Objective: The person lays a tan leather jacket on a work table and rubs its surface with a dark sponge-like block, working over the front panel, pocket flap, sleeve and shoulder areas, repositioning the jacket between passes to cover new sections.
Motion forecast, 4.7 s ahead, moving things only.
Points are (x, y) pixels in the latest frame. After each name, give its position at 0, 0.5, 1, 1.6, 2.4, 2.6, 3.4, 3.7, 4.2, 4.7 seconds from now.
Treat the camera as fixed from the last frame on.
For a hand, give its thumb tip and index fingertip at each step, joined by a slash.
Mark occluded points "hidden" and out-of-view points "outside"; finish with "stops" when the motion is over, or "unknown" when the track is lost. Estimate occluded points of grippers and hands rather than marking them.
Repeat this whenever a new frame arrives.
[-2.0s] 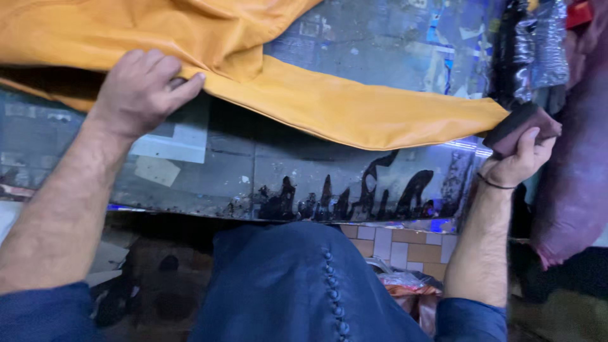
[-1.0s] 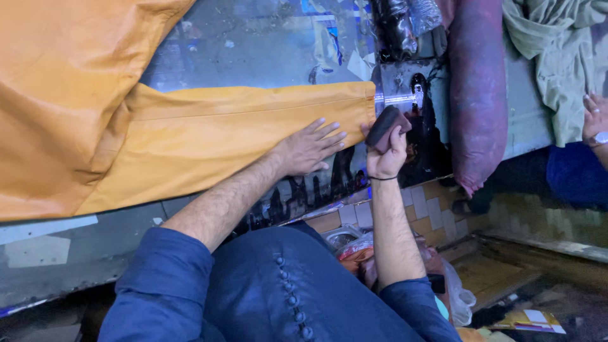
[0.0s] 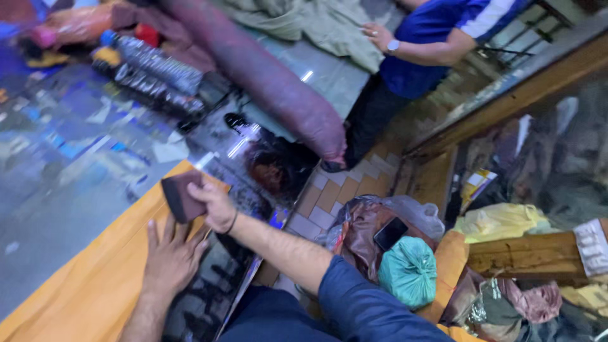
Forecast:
tan leather jacket: (90, 280) (92, 267) outside outside outside outside outside outside outside outside
dark maroon sponge block: (183, 195) (179, 193) (186, 189) (192, 180) (233, 174) (220, 212) (180, 199) (198, 179) (208, 200) (187, 196)
left hand: (206, 245)/(208, 221) (192, 266)/(192, 238) unknown
right hand: (188, 179)/(177, 172) (176, 177)/(165, 170) (185, 177)/(175, 165) (194, 170)/(182, 165) (228, 174)/(227, 162) (218, 217)/(219, 202) (195, 194)/(187, 179) (204, 182)/(199, 169) (209, 188)/(214, 177) (189, 183)/(196, 169)

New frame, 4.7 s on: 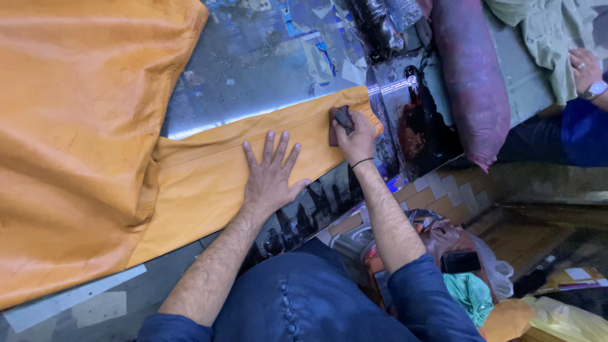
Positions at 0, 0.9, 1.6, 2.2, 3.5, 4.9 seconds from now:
tan leather jacket: (105, 147) (115, 151) (111, 151) (93, 148) (103, 162) (89, 148)
dark maroon sponge block: (340, 123) (341, 122) (333, 115) (243, 174) (335, 160) (301, 171)
left hand: (309, 183)/(296, 145) (280, 119)/(271, 120) (281, 116)/(272, 118) (246, 129)/(238, 129) (244, 131)/(238, 131) (241, 132)/(234, 117)
right hand: (350, 112)/(362, 104) (329, 126)/(335, 119) (335, 128)/(322, 117) (277, 160)/(259, 151) (322, 175)/(316, 169) (334, 159)/(320, 150)

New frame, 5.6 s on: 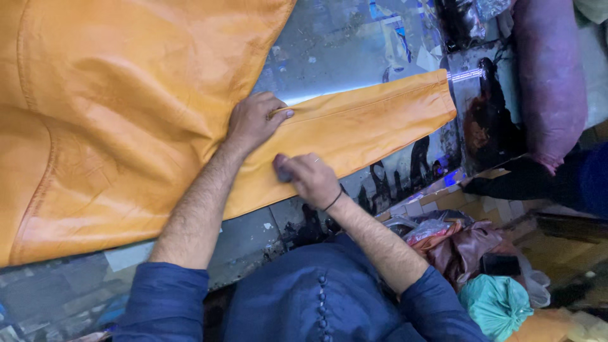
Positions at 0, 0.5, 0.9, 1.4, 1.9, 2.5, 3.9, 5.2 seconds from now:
tan leather jacket: (157, 109) (159, 115) (158, 121) (160, 121) (150, 118) (138, 115) stops
dark maroon sponge block: (283, 167) (343, 113) (343, 140) (292, 200) (293, 181) (290, 159) (247, 149) (247, 181)
left hand: (292, 115)/(284, 111) (293, 114)/(285, 110) (292, 114)/(284, 111) (292, 117)/(284, 112) (263, 128)/(273, 103) (238, 147)/(231, 136) (230, 137)/(225, 136) (232, 134)/(225, 132)
right hand: (306, 162)/(300, 147) (325, 132)/(325, 118) (336, 159)/(330, 145) (320, 189)/(301, 187) (312, 184)/(297, 176) (296, 158)/(297, 143) (258, 151)/(256, 138) (261, 183)/(248, 169)

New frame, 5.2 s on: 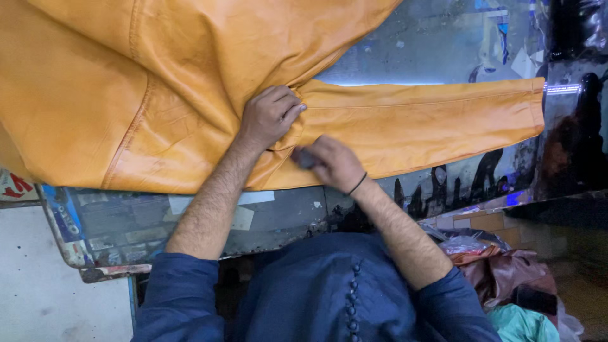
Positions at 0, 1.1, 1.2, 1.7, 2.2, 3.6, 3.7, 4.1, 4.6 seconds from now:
tan leather jacket: (219, 76) (222, 98) (224, 99) (236, 88) (234, 99) (219, 98) (217, 97) (211, 94) (208, 85)
dark maroon sponge block: (304, 158) (304, 159) (291, 187) (280, 182) (341, 178) (355, 176) (385, 149) (319, 149) (343, 138)
left hand: (303, 108)/(296, 105) (288, 141)/(273, 120) (287, 138)/(272, 118) (287, 128)/(276, 113) (282, 132)/(273, 121) (285, 149)/(276, 134) (286, 149)/(275, 136) (281, 151)/(270, 136) (279, 150)/(269, 136)
right hand: (317, 163)/(309, 146) (316, 173)/(295, 166) (310, 180)/(287, 175) (299, 178)/(275, 177) (358, 179)/(337, 170) (371, 179)/(349, 169) (387, 164)/(370, 149) (322, 168)/(309, 155) (361, 144)/(347, 132)

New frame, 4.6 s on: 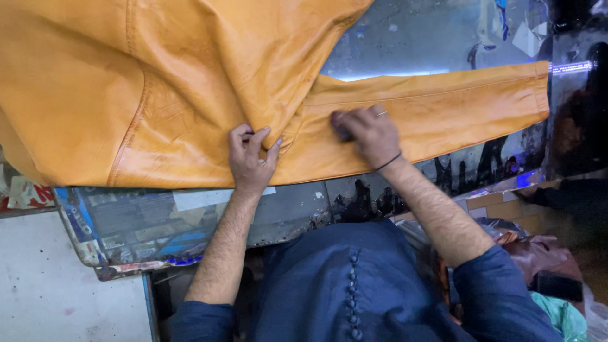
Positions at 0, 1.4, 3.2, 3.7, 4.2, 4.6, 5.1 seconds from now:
tan leather jacket: (204, 81) (244, 61) (498, 125) (498, 125) (498, 125) (498, 125) (240, 85)
dark maroon sponge block: (342, 125) (504, 104) (532, 130) (530, 127) (531, 127) (535, 123) (529, 115)
left hand: (278, 141)/(267, 128) (334, 92)/(329, 85) unknown
right hand: (361, 130)/(345, 119) (494, 113)/(506, 94) (539, 127)/(540, 116) (534, 124)/(536, 113) (536, 124)/(538, 111) (543, 123)/(542, 111) (537, 115)/(539, 105)

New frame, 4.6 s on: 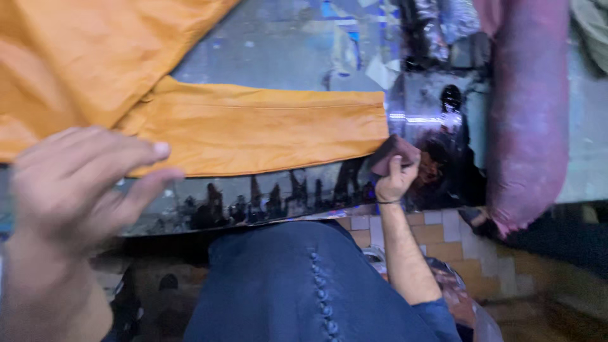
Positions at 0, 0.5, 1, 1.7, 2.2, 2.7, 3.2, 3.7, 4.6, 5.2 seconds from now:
tan leather jacket: (123, 76) (108, 81) (84, 68) outside (223, 157) (159, 58) (59, 112) (75, 137) (82, 124) (119, 128)
dark maroon sponge block: (394, 155) (395, 148) (395, 151) (277, 137) (364, 167) (411, 163) (388, 150) (383, 159) (357, 171) (404, 184)
left hand: (169, 179)/(149, 164) (113, 183)/(104, 168) (108, 168)/(103, 161) outside (101, 46)/(95, 23) unknown
right hand: (398, 155)/(401, 144) (399, 147)/(404, 139) (397, 147)/(401, 140) (295, 133)/(296, 118) (380, 164)/(379, 151) (418, 158)/(423, 150) (392, 149)/(396, 138) (386, 153)/(389, 144) (364, 162)/(363, 149) (408, 182)/(414, 172)

